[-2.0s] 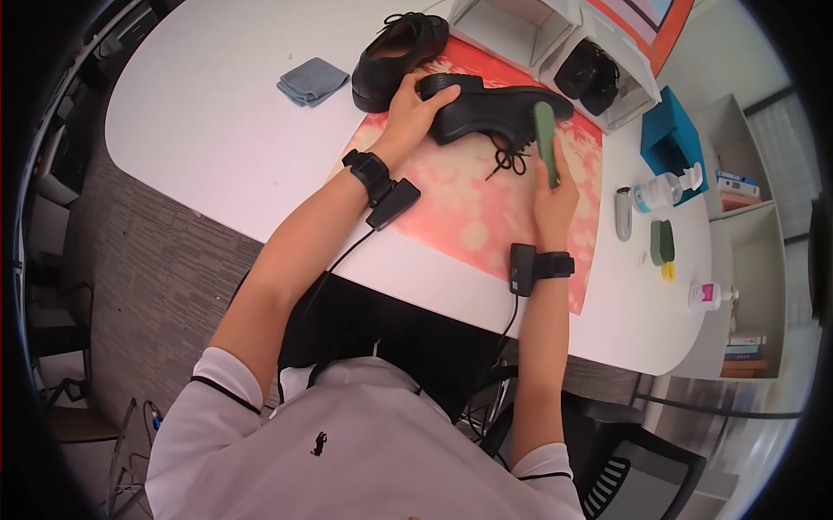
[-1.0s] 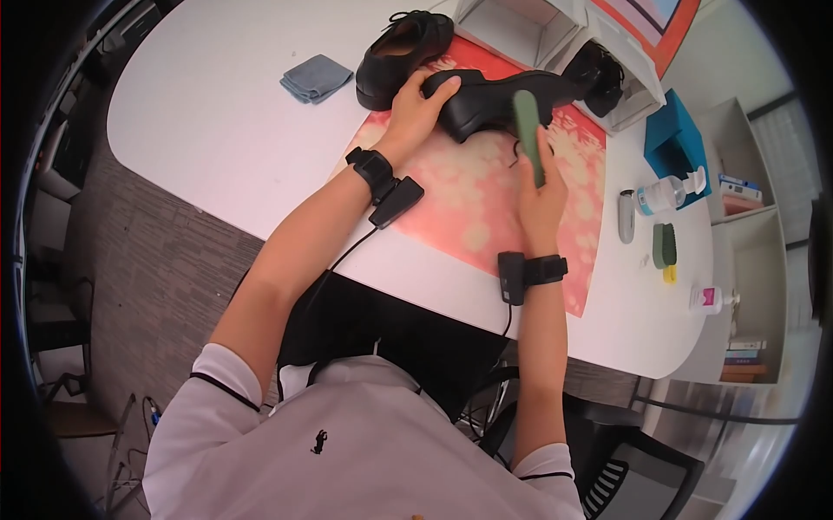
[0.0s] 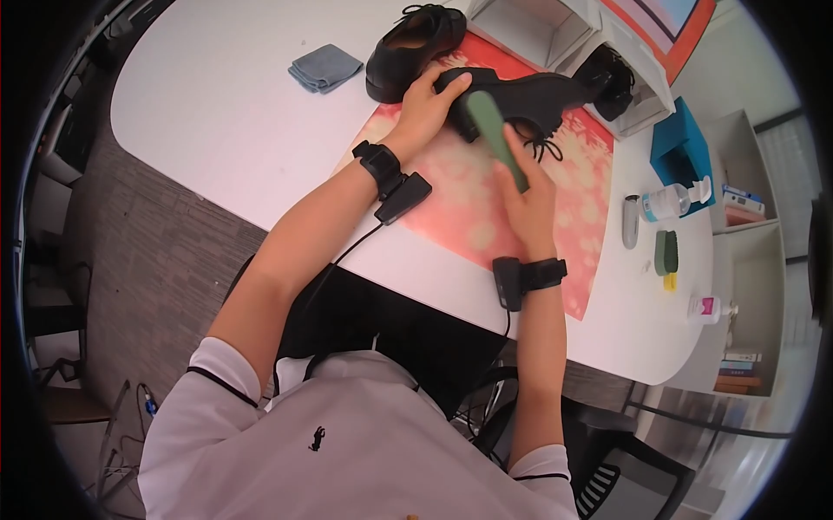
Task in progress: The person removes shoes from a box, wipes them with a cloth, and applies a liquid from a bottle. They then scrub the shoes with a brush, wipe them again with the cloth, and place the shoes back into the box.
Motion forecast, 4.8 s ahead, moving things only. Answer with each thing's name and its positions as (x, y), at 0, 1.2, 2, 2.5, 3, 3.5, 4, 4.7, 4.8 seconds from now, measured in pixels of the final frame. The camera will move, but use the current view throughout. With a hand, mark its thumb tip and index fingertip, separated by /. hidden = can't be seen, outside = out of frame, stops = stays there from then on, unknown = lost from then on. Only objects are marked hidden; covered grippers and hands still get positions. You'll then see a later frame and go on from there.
green long-handled shoe brush: (497, 139) (514, 136) (504, 138) (489, 136) (491, 138) (503, 136) (546, 136) (568, 146) (573, 144)
right hand: (500, 169)/(509, 131) (514, 167)/(526, 132) (509, 167)/(524, 131) (494, 168)/(503, 134) (497, 169)/(504, 134) (512, 163)/(524, 129) (541, 159)/(557, 133) (558, 164)/(574, 149) (561, 162)/(577, 145)

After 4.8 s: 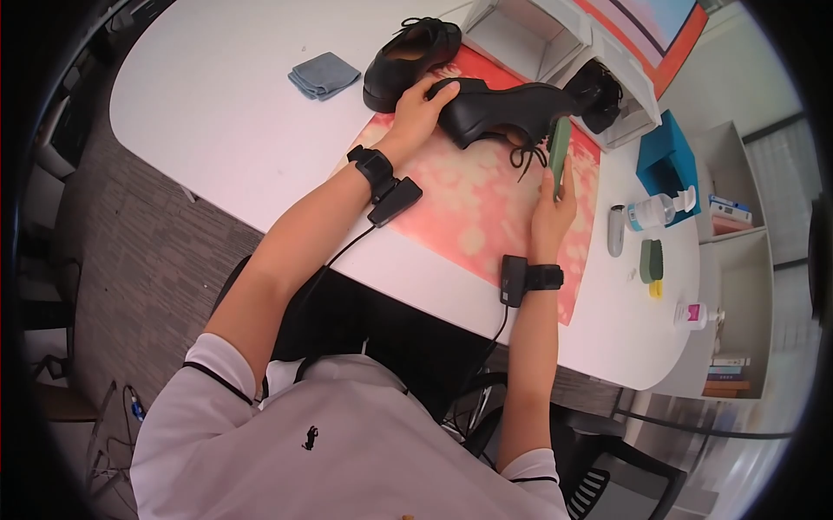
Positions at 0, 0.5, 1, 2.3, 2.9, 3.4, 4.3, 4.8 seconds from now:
green long-handled shoe brush: (560, 155) (560, 153) (541, 151) (503, 150) (508, 147) (523, 149) (551, 153) (479, 158)
left hand: (458, 86)/(454, 86) (463, 95)/(458, 90) (458, 89)/(455, 89) (462, 93)/(459, 90) (465, 102)/(460, 93) stops
right hand: (549, 171)/(564, 156) (550, 172)/(566, 155) (541, 169)/(557, 150) (506, 175)/(518, 144) (508, 172)/(521, 143) (530, 167)/(546, 143) (538, 174)/(557, 150) (486, 181)/(494, 146)

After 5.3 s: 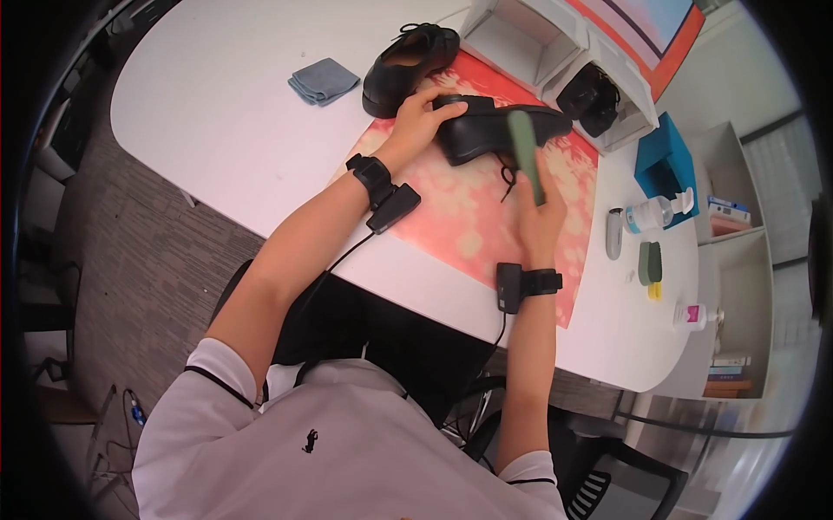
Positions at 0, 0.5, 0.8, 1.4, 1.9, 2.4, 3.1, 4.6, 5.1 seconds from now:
green long-handled shoe brush: (527, 155) (548, 159) (551, 158) (561, 168) (553, 163) (552, 162) (550, 163) (531, 154) (535, 155)
left hand: (461, 106)/(457, 98) (466, 110)/(461, 100) (470, 115)/(466, 101) (463, 107)/(458, 96) (472, 109)/(472, 82) (480, 181)/(495, 166) (498, 136)/(503, 123) (496, 143)/(498, 139) (497, 140)/(499, 142)
right hand: (525, 177)/(541, 147) (543, 177)/(562, 153) (544, 177)/(563, 156) (553, 183)/(571, 165) (547, 180)/(564, 161) (546, 180)/(563, 163) (543, 181)/(561, 162) (527, 177)/(544, 151) (530, 178)/(547, 152)

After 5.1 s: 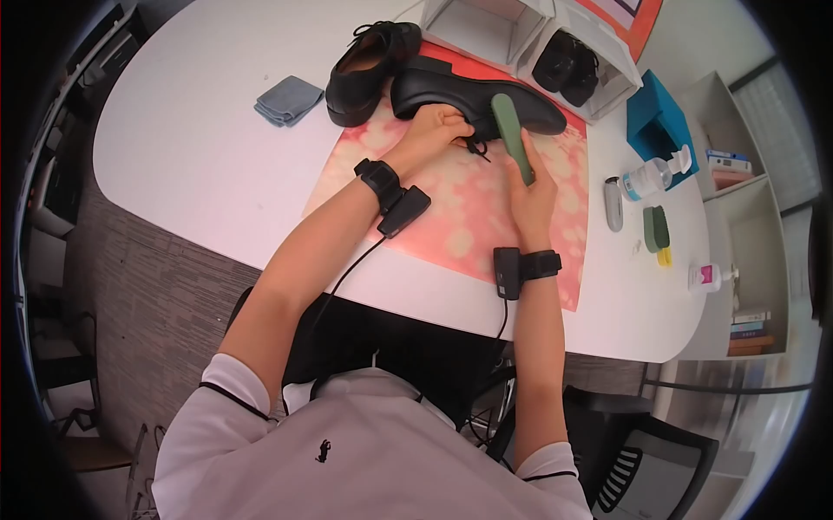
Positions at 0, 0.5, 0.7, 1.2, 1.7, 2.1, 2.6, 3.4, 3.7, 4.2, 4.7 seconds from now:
green long-handled shoe brush: (513, 136) (509, 133) (557, 142) (536, 131) (546, 136) (573, 148) (571, 147) (532, 135) (579, 154) (560, 139) (548, 140)
left hand: (471, 128)/(475, 129) (472, 122)/(475, 129) (474, 124)/(476, 129) (475, 129)/(477, 132) (471, 116)/(475, 123) (467, 108)/(468, 118) (468, 107)/(474, 113) (464, 104)/(472, 109) (464, 102)/(472, 109) (465, 106)/(472, 113) (464, 107)/(471, 95)
right hand: (512, 161)/(525, 131) (510, 157)/(526, 128) (549, 161)/(569, 139) (529, 154)/(546, 128) (536, 156)/(556, 132) (559, 163)/(579, 146) (558, 161)/(581, 142) (534, 157)/(557, 131) (563, 167)/(585, 152) (550, 158)/(573, 139) (544, 161)/(563, 140)

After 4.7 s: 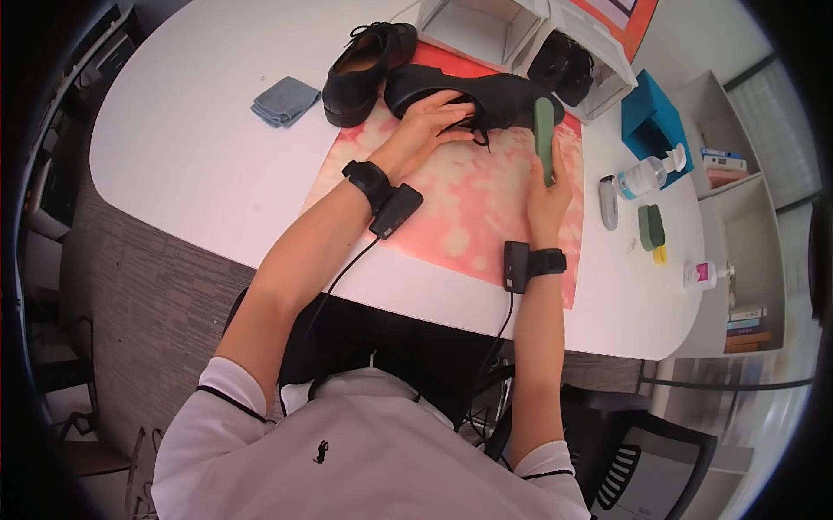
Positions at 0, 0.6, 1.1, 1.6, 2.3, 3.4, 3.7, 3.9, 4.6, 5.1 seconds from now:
green long-handled shoe brush: (544, 139) (545, 137) (540, 139) (534, 132) (571, 156) (571, 147) (542, 128) (569, 148) (559, 141) (559, 146)
left hand: (460, 108)/(467, 96) (474, 124)/(467, 124) (470, 118)/(471, 101) (463, 120)/(466, 102) (462, 122)/(465, 104) (461, 126)/(464, 107) (460, 129)/(461, 115) (463, 122)/(465, 105) (465, 116)/(469, 100) (463, 117)/(471, 97)
right hand: (540, 160)/(558, 140) (537, 158)/(556, 137) (533, 161)/(552, 136) (527, 155)/(544, 131) (561, 170)/(578, 157) (560, 161)/(581, 144) (534, 147)/(553, 125) (559, 161)/(577, 146) (547, 159)/(567, 139) (550, 163)/(571, 145)

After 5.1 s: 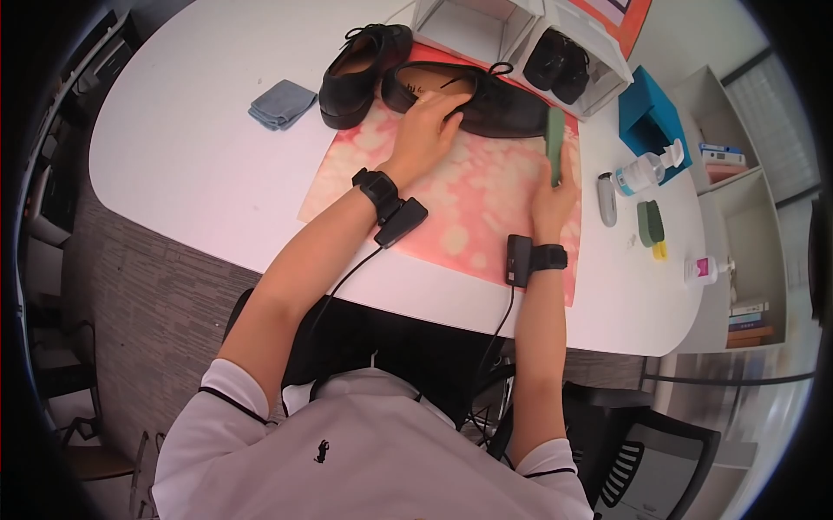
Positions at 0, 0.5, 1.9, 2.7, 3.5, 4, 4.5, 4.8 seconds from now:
green long-handled shoe brush: (556, 144) (551, 146) (554, 144) (576, 154) (547, 144) (541, 143) (548, 145) (561, 147)
left hand: (459, 117)/(467, 96) (450, 114)/(468, 90) (457, 109)/(417, 79) unknown
right hand: (547, 161)/(567, 142) (546, 163)/(564, 145) (545, 158)/(563, 144) (568, 167)/(584, 153) (544, 161)/(559, 142) (537, 159)/(553, 141) (545, 164)/(559, 144) (555, 162)/(574, 144)

